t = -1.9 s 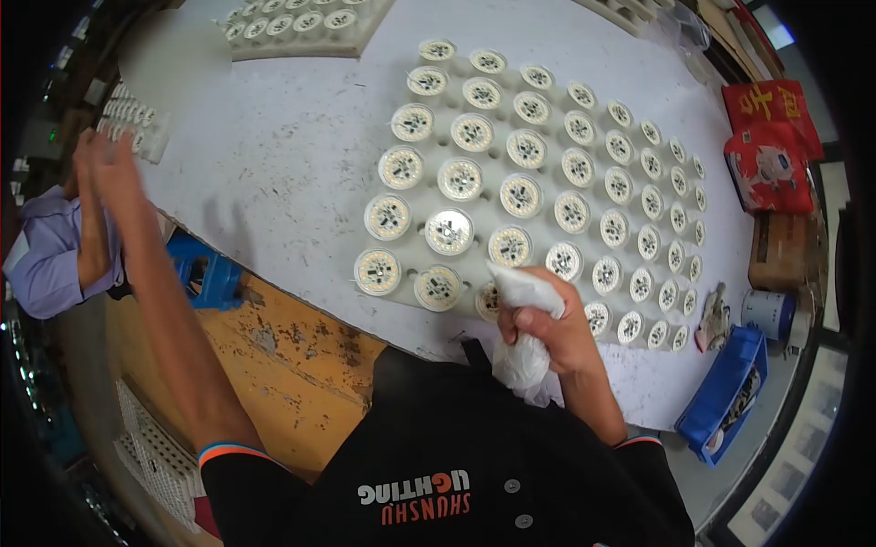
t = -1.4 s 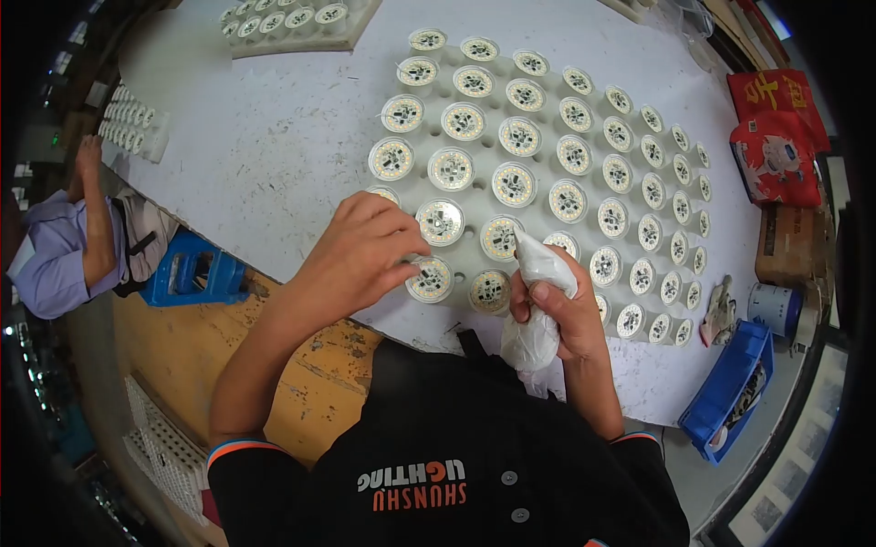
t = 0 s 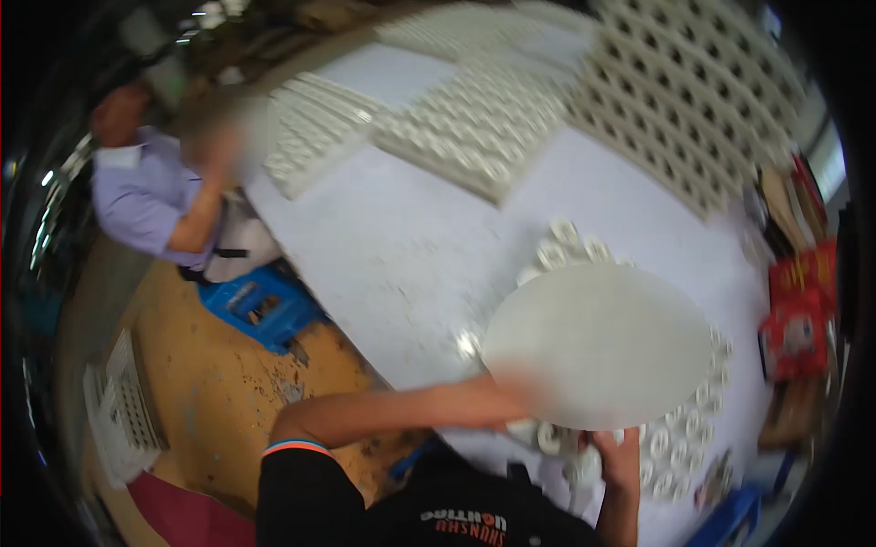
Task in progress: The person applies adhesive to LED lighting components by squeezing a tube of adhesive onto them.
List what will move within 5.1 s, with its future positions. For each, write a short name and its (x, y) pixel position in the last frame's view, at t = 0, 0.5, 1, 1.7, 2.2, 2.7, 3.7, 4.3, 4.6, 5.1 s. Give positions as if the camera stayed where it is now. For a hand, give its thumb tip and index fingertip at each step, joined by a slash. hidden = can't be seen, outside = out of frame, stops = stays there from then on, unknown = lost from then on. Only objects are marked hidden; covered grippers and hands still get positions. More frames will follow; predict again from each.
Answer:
white adhesive squeeze bag: (583, 462) (573, 448) (549, 447) (544, 447) (545, 447) (560, 440) (583, 439) (581, 440) (583, 440) (589, 429)
left hand: (503, 427)/(544, 410) (504, 431)/(538, 397) (504, 432)/(536, 397) (504, 434)/(534, 398) (505, 434)/(536, 399) (508, 423)/(535, 391) (536, 358)/(542, 353) (512, 388)/(555, 377) (517, 389)/(557, 372) (522, 394)/(544, 359)
right hand: (594, 431)/(584, 412) (560, 455)/(571, 428) (541, 451)/(548, 428) (539, 446)/(541, 433) (540, 447)/(542, 433) (550, 439)/(554, 423) (570, 438)/(570, 419) (569, 437)/(573, 414) (573, 438)/(571, 418) (580, 431)/(578, 408)

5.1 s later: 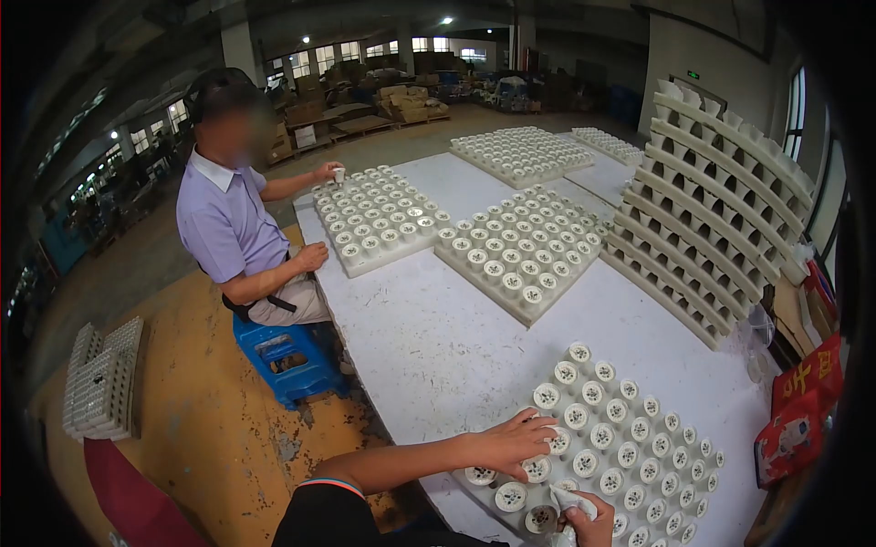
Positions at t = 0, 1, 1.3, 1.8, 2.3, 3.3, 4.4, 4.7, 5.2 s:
white adhesive squeeze bag: (575, 510) (575, 521) (575, 524) (583, 520) (567, 501) (554, 490) (586, 493) (592, 498) (591, 501)
left hand: (521, 480)/(545, 453) (526, 467)/(523, 463) (528, 460)/(527, 454) (515, 468)/(550, 456) (520, 476)/(547, 452) (519, 480)/(553, 457) (529, 446)/(550, 431) (548, 436)/(562, 429) (551, 431)/(549, 428)
right hand: (567, 510)/(567, 493) (574, 510)/(571, 501) (574, 516)/(572, 505) (580, 513)/(579, 503) (556, 501)/(568, 483) (552, 496)/(556, 477) (571, 490)/(579, 476) (579, 495)/(585, 481) (584, 494)/(585, 482)

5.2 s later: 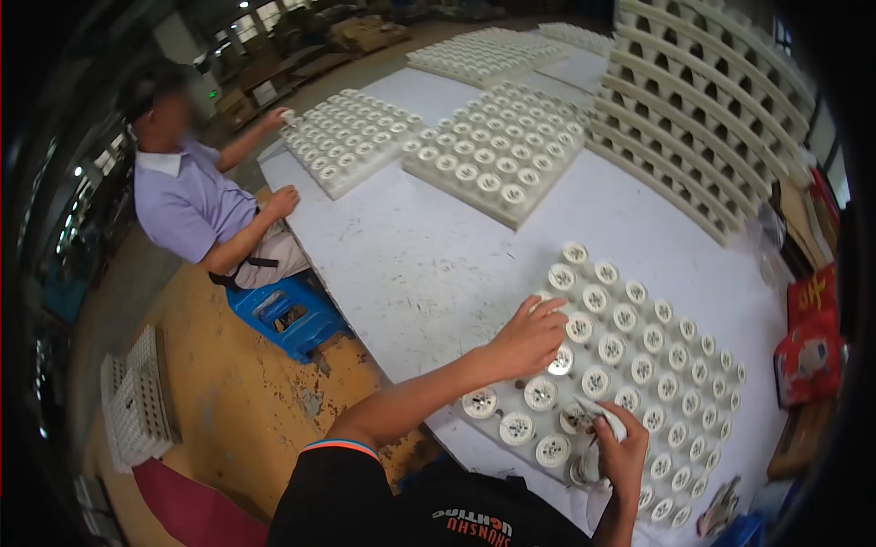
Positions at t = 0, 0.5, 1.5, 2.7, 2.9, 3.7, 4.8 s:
white adhesive squeeze bag: (602, 432) (604, 419) hidden (585, 379) (586, 380) (593, 380) (619, 397)
left hand: (551, 351)/(549, 348) (538, 355)/(538, 351) (548, 371)/(569, 351) (546, 368)/(573, 342) (547, 367)/(573, 342) (545, 365)/(573, 342) (578, 302)/(579, 294)
right hand: (595, 425)/(595, 410) (597, 412)/(599, 399) (608, 417)/(615, 399) (577, 380)/(583, 365) (576, 380)/(582, 368) (582, 378)/(587, 367) (606, 391)/(608, 378)

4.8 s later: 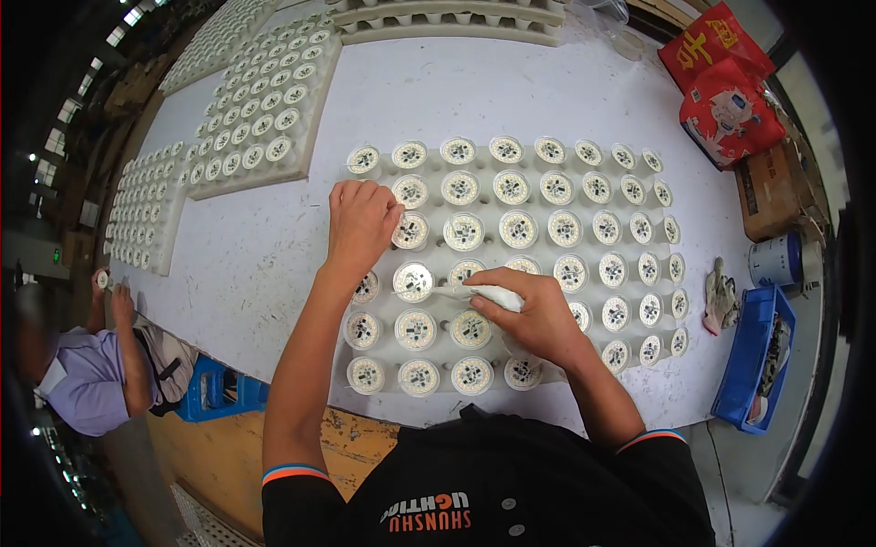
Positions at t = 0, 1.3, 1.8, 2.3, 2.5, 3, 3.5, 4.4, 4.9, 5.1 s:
white adhesive squeeze bag: (497, 297) (492, 274) (487, 273) (478, 233) (454, 238) (453, 245) (449, 244) (498, 273) (543, 301) (524, 314)
left hand: (396, 211)/(391, 203) (407, 256)/(402, 223) (397, 239)/(397, 223) (408, 251)/(411, 223) (409, 257)/(405, 218) (409, 259)/(407, 217) (409, 259)/(409, 216) (362, 232)/(348, 170) unknown
right hand: (474, 303)/(469, 282) (471, 283)/(470, 256) (470, 289)/(466, 260) (465, 249)/(464, 219) (441, 248)/(443, 222) (446, 254)/(443, 233) (446, 254)/(440, 234) (454, 235)/(454, 210) (537, 299)/(521, 254) (514, 314)/(505, 267)

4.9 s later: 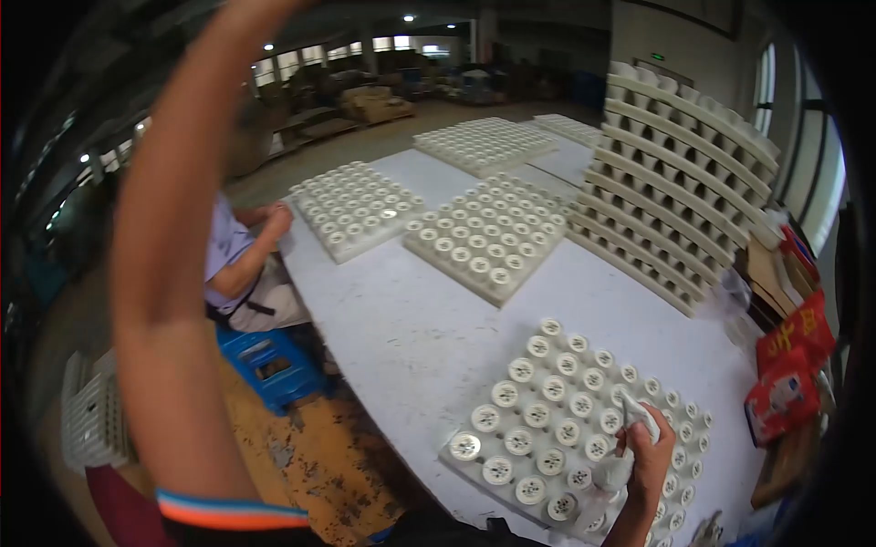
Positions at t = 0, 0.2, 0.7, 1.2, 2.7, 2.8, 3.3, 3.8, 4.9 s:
white adhesive squeeze bag: (631, 432) (618, 436) (603, 435) (608, 440) (616, 378) (617, 380) (615, 391) (614, 394) (614, 401)
left hand: outside (444, 256)/(465, 187) (459, 400)/(466, 367) (463, 403)/(470, 378) (569, 370)/(575, 364) (569, 368)/(574, 363) (571, 363)/(572, 358) (564, 353)/(563, 347) (556, 375)/(575, 355)
right hand: (632, 426)/(631, 407) (620, 427)/(618, 413) (599, 431)/(606, 413) (595, 443)/(599, 425) (605, 378)/(610, 368) (607, 379)/(612, 368) (607, 392)/(611, 378) (606, 395)/(610, 379) (603, 406)/(609, 390)

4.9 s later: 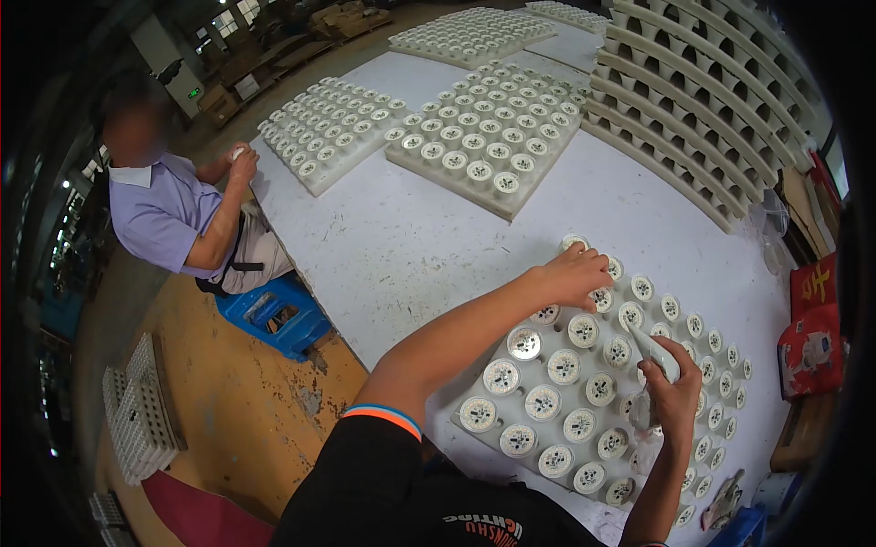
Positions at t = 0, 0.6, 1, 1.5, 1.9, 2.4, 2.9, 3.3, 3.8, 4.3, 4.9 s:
white adhesive squeeze bag: (657, 361) (658, 357) (661, 356) (648, 328) (632, 324) (625, 323) (625, 323) (625, 321) (645, 320) (662, 327) (661, 326)
left hand: (585, 312)/(608, 286) (586, 312)/(605, 289) (583, 314)/(601, 284) (586, 308)/(606, 282) (590, 312)/(610, 284) (591, 312)/(613, 284) (591, 312)/(612, 284) (590, 311)/(612, 285) (595, 292)/(611, 268) (604, 265)/(604, 259) (609, 259)/(607, 256)
right hand: (644, 368)/(652, 345) (645, 364)/(657, 340) (645, 362)/(653, 338) (635, 333)/(642, 310) (625, 331)/(632, 312) (625, 333)/(624, 315) (626, 334)/(625, 316) (624, 331)/(625, 315) (636, 320)/(638, 308) (653, 324)/(654, 311) (652, 324)/(651, 312)

